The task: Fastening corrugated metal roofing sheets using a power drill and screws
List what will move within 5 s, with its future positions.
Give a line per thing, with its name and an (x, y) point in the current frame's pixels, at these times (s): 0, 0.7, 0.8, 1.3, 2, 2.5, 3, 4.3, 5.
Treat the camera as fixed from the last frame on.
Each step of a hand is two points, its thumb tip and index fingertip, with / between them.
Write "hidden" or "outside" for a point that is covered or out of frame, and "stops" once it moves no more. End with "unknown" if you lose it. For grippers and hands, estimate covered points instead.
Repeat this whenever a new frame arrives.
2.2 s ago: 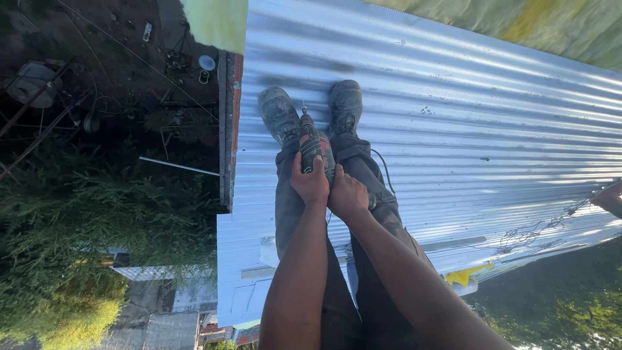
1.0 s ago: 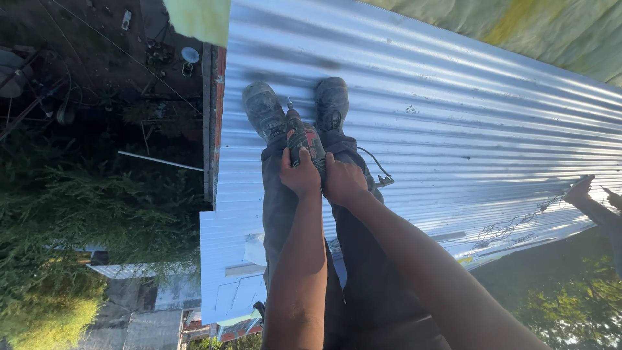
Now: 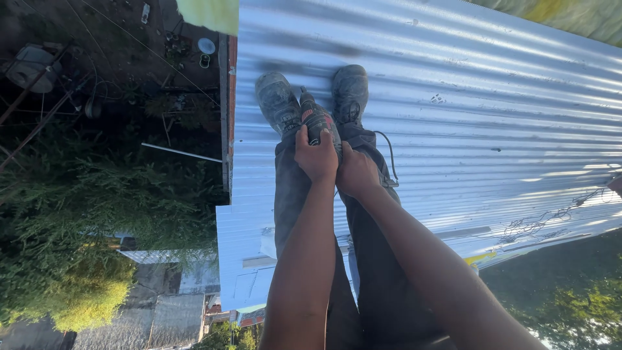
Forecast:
worn black and red corded drill: (319, 124) (322, 124) (333, 133) (381, 142) (381, 147) (369, 150) (372, 153) (395, 268) outside
metal roofing screw: hidden hidden hidden (296, 133) (308, 105) (322, 74) hidden (360, 176) (461, 251)
left hand: (321, 131)/(303, 124) (334, 130)/(315, 121) (327, 140)/(321, 133) (308, 141)/(298, 142) (291, 136)/(292, 137) (315, 83)/(317, 77) (319, 70)/(316, 57) (369, 199)/(359, 184) (459, 261)/(455, 260)
right hand: (336, 167)/(345, 143) (341, 170)/(349, 142) (351, 174)/(360, 146) (388, 181)/(402, 163) (391, 185)/(402, 161) (381, 189)/(392, 163) (383, 191)/(390, 164) (385, 290)/(382, 277) outside

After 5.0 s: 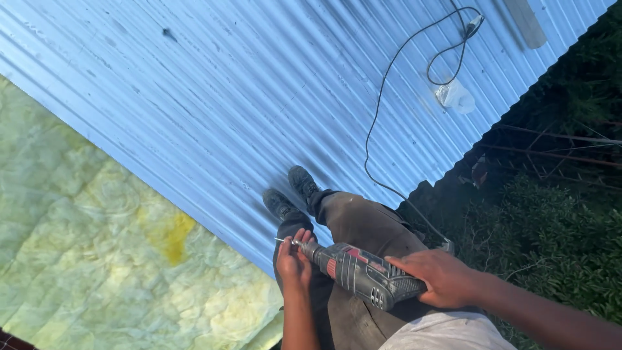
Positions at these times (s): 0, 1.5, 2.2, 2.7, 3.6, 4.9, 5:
worn black and red corded drill: (362, 275) (395, 41) (370, 35) (367, 33) (366, 33) (359, 22) (356, 20)
metal roofing screw: (283, 240) (351, 46) (341, 42) stops
left hand: (288, 238)/(291, 240) (354, 48)/(361, 46) (342, 40)/(349, 39) (343, 41)/(350, 41) (342, 48)/(349, 48) (369, 16)/(345, 32) (365, 17)/(343, 32)
right hand: (412, 294)/(384, 257) (420, 46)/(415, 32) (389, 35)/(387, 28) (386, 33)/(384, 26) (386, 32)/(384, 26) (379, 25)/(379, 23) (376, 24)/(376, 21)

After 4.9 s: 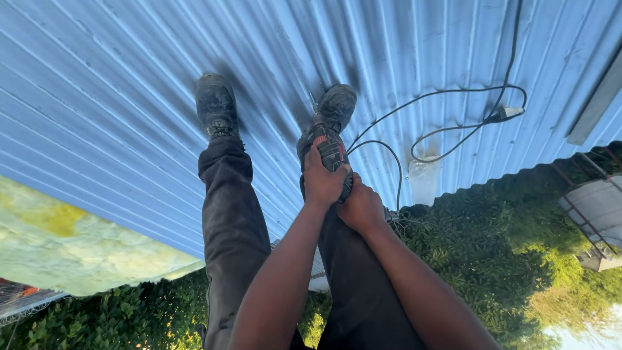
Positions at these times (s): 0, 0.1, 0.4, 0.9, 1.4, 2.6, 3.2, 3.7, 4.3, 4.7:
worn black and red corded drill: (330, 156) (329, 150) (329, 153) (329, 157) (324, 151) (324, 151) (323, 148) (325, 148) (324, 150) (326, 142)
left hand: (344, 164)/(312, 145) (340, 160)/(308, 143) (339, 157)/(309, 140) (327, 157)/(303, 141) (325, 158)/(301, 139) (324, 157)/(301, 136) (324, 157)/(300, 136) (326, 156)/(302, 135) (327, 152)/(304, 132) (332, 147)/(307, 126)
right hand: (344, 202)/(354, 173) (341, 200)/(352, 170) (336, 201)/(350, 173) (340, 197)/(351, 175) (325, 201)/(342, 178) (324, 198)/(342, 177) (325, 199)/(342, 177) (320, 194)/(340, 175) (324, 192)/(340, 175) (320, 187)/(336, 174)

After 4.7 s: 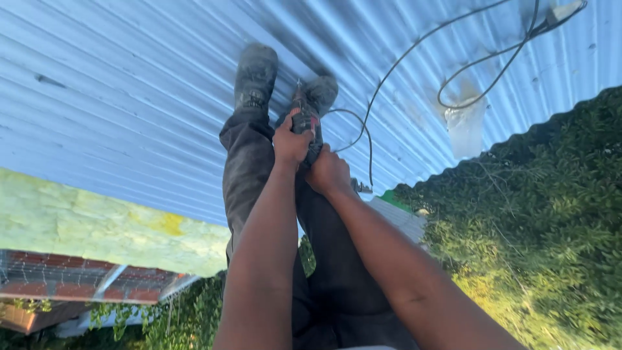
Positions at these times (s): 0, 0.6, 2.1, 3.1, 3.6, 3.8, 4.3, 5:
worn black and red corded drill: (306, 124) (306, 124) (301, 127) (295, 125) (297, 144) (287, 142) (288, 141) (278, 144)
left hand: (312, 128)/(289, 113) (310, 131)/(288, 117) (295, 134)/(285, 125) (287, 134)/(278, 125) (299, 98)/(295, 104) (288, 102)/(280, 99) (296, 102)/(294, 104) (281, 104)/(273, 99)
right hand: (305, 169)/(324, 152) (306, 169)/(328, 148) (302, 172)/(317, 151) (296, 172)/(310, 149) (295, 179)/(306, 150) (300, 175)/(310, 147) (303, 177)/(314, 148) (289, 176)/(301, 149)

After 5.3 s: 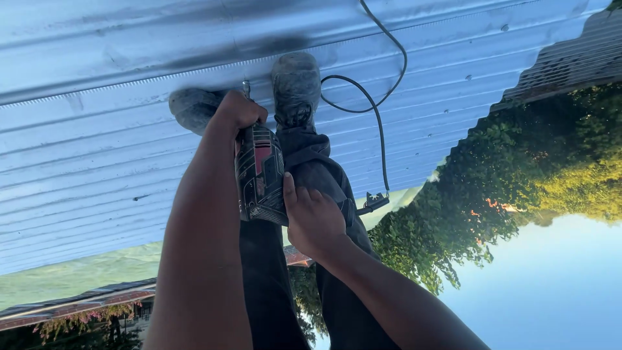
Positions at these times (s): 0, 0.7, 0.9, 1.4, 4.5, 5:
worn black and red corded drill: (260, 170) (222, 180) (231, 172) (250, 167) hidden hidden
left hand: (264, 118)/(256, 116) (245, 138)/(254, 127) (264, 191)/(238, 171) (271, 194)/(245, 168) (267, 276)/(269, 260) unknown
right hand: (291, 215)/(286, 180) (270, 227)/(284, 163) (246, 109)/(264, 107) (242, 98)/(247, 108) unknown

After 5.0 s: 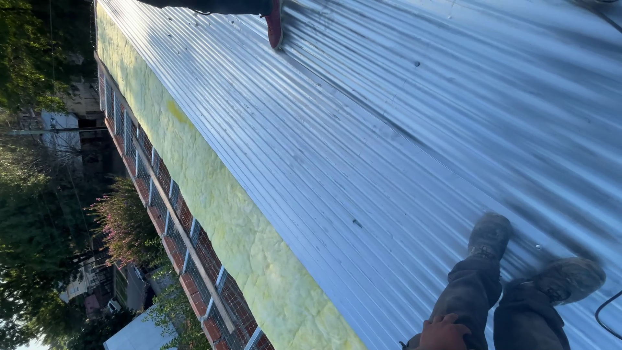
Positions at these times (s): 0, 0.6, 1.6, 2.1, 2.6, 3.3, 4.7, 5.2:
black drill with silver collar: hidden (191, 53) (311, 184) (464, 290) (545, 283) (545, 279) (551, 271) (538, 272)

